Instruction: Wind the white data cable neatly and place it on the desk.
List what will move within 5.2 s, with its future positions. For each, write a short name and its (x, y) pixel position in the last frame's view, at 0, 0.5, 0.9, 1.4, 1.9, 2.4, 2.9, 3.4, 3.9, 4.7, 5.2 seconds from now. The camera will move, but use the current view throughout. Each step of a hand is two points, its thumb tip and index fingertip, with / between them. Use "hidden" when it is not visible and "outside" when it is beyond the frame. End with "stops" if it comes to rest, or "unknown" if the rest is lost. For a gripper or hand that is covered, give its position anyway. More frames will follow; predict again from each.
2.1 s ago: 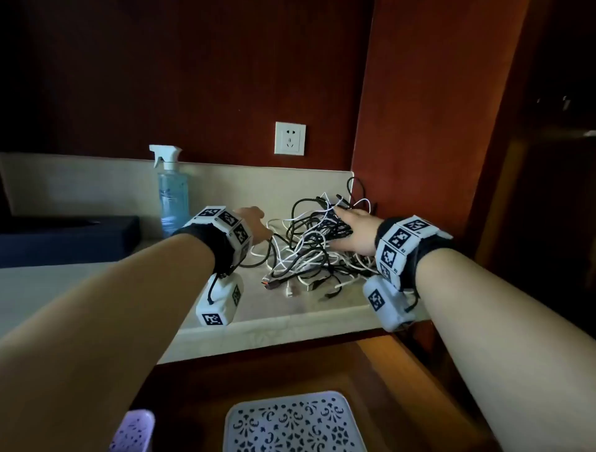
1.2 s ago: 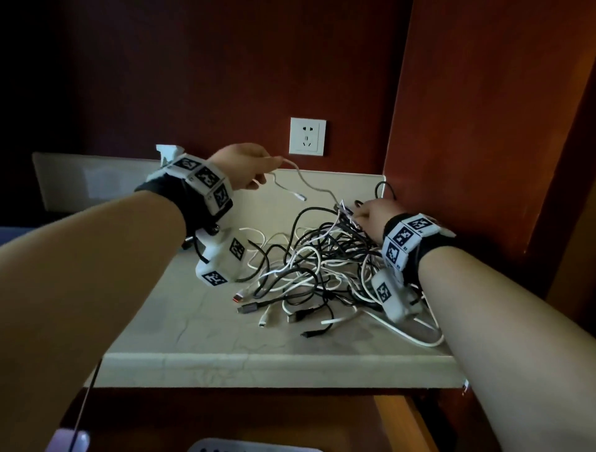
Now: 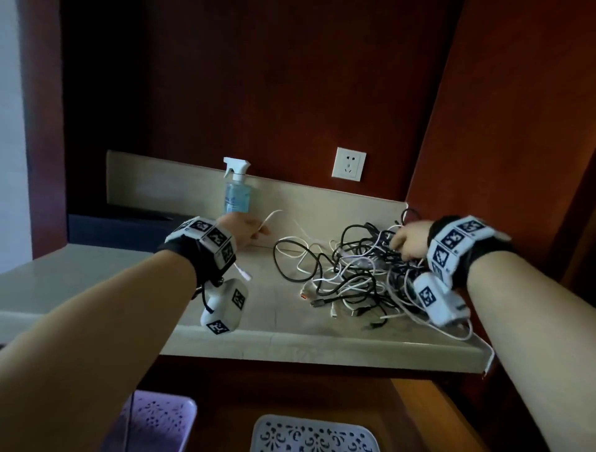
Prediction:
white data cable: (275, 214) (288, 239) (296, 263) (311, 335) (353, 391) (365, 375) (336, 363) (322, 336) (266, 330) (286, 348) (348, 366)
left hand: (258, 221)/(267, 234) (272, 243)/(271, 247) (266, 226)/(276, 246) (260, 253)/(275, 264) (327, 312)/(354, 322) (361, 337)/(390, 351) (348, 352)/(372, 365) (308, 310)/(345, 307) (220, 294)/(262, 295) (271, 296)/(290, 298) (347, 328)/(365, 350)
right hand: (399, 250)/(391, 247) (329, 231)/(316, 250) (322, 288)/(320, 291) (368, 340)/(360, 341) (401, 355)/(389, 346) (378, 327)/(373, 327) (366, 323)/(360, 324) (372, 336)/(358, 330) (394, 339)/(387, 339) (370, 366)/(365, 368) (356, 331)/(347, 326)

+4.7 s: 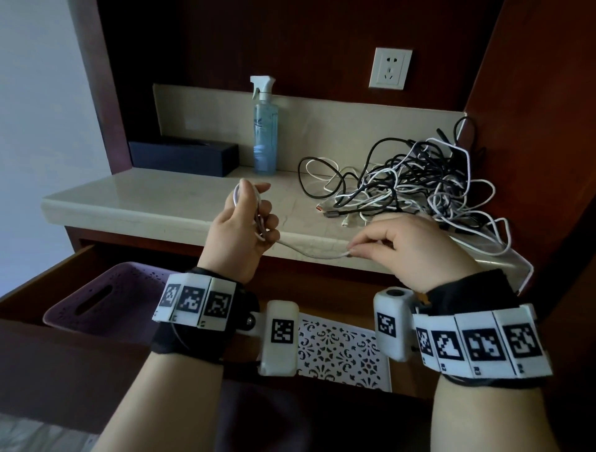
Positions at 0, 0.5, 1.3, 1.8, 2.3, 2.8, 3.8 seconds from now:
white data cable: (262, 225) (315, 240) (308, 232) (305, 234) (290, 207) (245, 207) (306, 242)
left hand: (249, 179)/(271, 185) (310, 202)/(340, 233) (317, 213)/(346, 231) (301, 199)/(340, 215) (262, 175)/(310, 185) (208, 169)/(252, 188) (295, 189)/(327, 244)
right hand: (343, 247)/(340, 250) (320, 206)/(319, 207) (360, 195)/(355, 202) (353, 203)/(353, 212) (341, 224)/(338, 225) (341, 233)/(327, 228) (344, 209)/(344, 209)

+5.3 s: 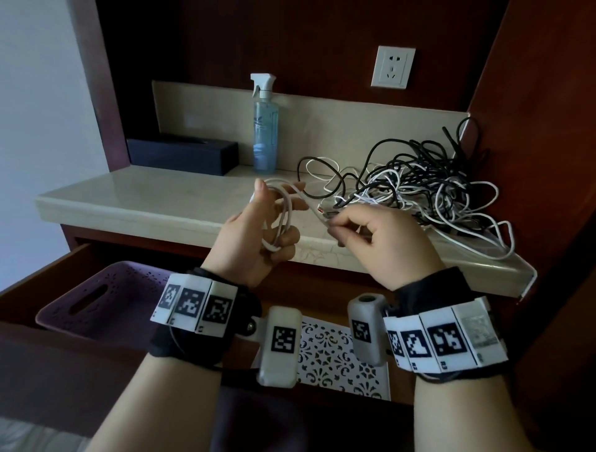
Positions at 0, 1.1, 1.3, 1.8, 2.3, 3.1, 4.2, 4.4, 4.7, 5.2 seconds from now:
white data cable: (279, 212) (246, 225) (270, 233) (293, 230) (302, 181) (189, 156) (110, 179) (115, 185) (118, 180) (92, 173)
left hand: (261, 179)/(304, 188) (225, 166)/(255, 179) (257, 176)/(293, 197) (327, 226)/(325, 240) (309, 180)/(320, 186) (190, 136)/(208, 156) (104, 152)/(129, 164) (115, 168)/(143, 171) (109, 156)/(140, 160) (91, 153)/(79, 156)
right hand: (329, 228)/(325, 231) (299, 239)/(290, 242) (298, 222)/(293, 225) (306, 203)/(311, 198) (367, 143)/(371, 164) (250, 123)/(243, 136) (178, 180)/(184, 188) (179, 157)/(187, 171) (161, 190)/(170, 209) (184, 200)/(180, 197)

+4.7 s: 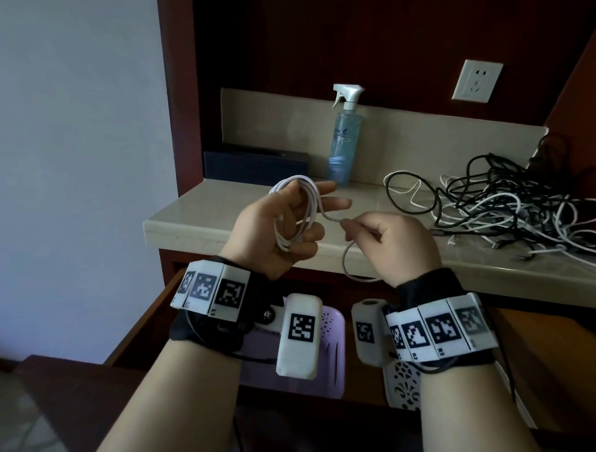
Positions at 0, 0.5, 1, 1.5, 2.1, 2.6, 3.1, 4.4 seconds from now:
white data cable: (297, 211) (260, 202) (234, 200) (248, 192) (279, 213) (314, 212) (330, 205) (355, 210)
left hand: (300, 187)/(334, 191) (258, 180)/(259, 185) (240, 179)/(235, 186) (264, 194)/(256, 175) (293, 173)/(303, 196) (334, 253)/(340, 234) (318, 236)/(336, 234) (360, 253)/(345, 236)
right hand: (343, 220)/(345, 240) (355, 229)/(351, 226) (388, 229)/(362, 224) (317, 237)/(309, 247) (311, 218)/(303, 208) (318, 188)/(324, 186) (363, 186)/(359, 183) (359, 181)/(346, 184)

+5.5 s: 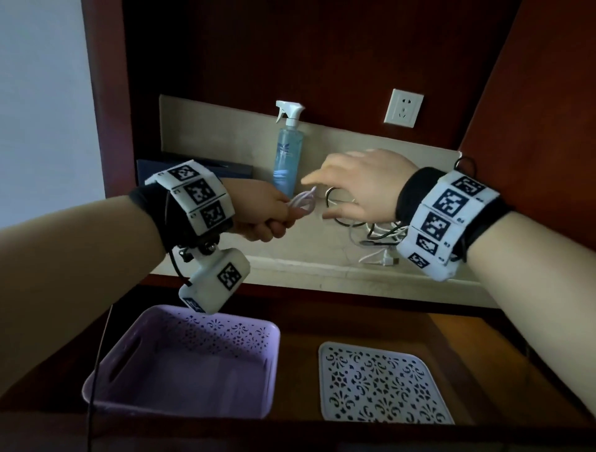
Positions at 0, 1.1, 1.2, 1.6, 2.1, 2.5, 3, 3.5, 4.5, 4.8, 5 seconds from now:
white data cable: (302, 201) (301, 229) (315, 235) (288, 152) (295, 223) (297, 142) (270, 164) (297, 214) (277, 187) (291, 223) (298, 240)
left hand: (307, 212)/(289, 221) (286, 227)/(284, 237) (295, 236)/(296, 245) (278, 159)/(274, 172) (289, 221)/(285, 231) (284, 153)/(284, 164) (263, 166)/(262, 172) (289, 215)/(281, 221) (271, 186)/(259, 186) (283, 219)/(281, 213) (291, 238)/(291, 231)
right hand: (317, 210)/(300, 177) (325, 190)/(332, 209) (320, 179)/(322, 194) (289, 201)/(281, 207) (287, 191)/(292, 191) (297, 180)/(288, 189) (294, 216)/(296, 212) (290, 166)/(284, 177) (283, 203)/(277, 202) (278, 198)/(285, 197) (291, 184)/(290, 183)

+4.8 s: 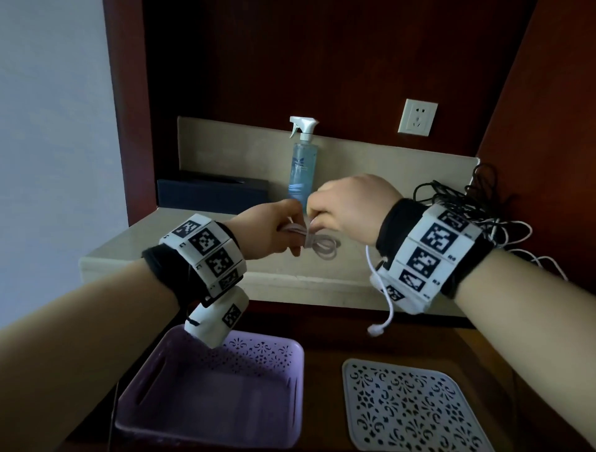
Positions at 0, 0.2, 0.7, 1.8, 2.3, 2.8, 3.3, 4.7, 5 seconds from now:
white data cable: (315, 241) (323, 258) (368, 227) (289, 205) (335, 221) (317, 200) (331, 238) (293, 188) (315, 242)
left hand: (306, 237)/(304, 231) (315, 256)/(316, 249) (358, 228)/(363, 208) (282, 208)/(284, 212) (322, 220)/(316, 212) (305, 199)/(296, 193) (317, 231)/(318, 228) (280, 198)/(292, 177) (299, 236)/(323, 231)
right hand: (301, 217)/(308, 215) (314, 202)/(312, 201) (325, 217)/(320, 213) (299, 214)/(278, 217) (331, 183)/(321, 186) (315, 228)/(312, 226) (322, 213)/(330, 216) (307, 201)/(307, 203) (332, 210)/(316, 210)

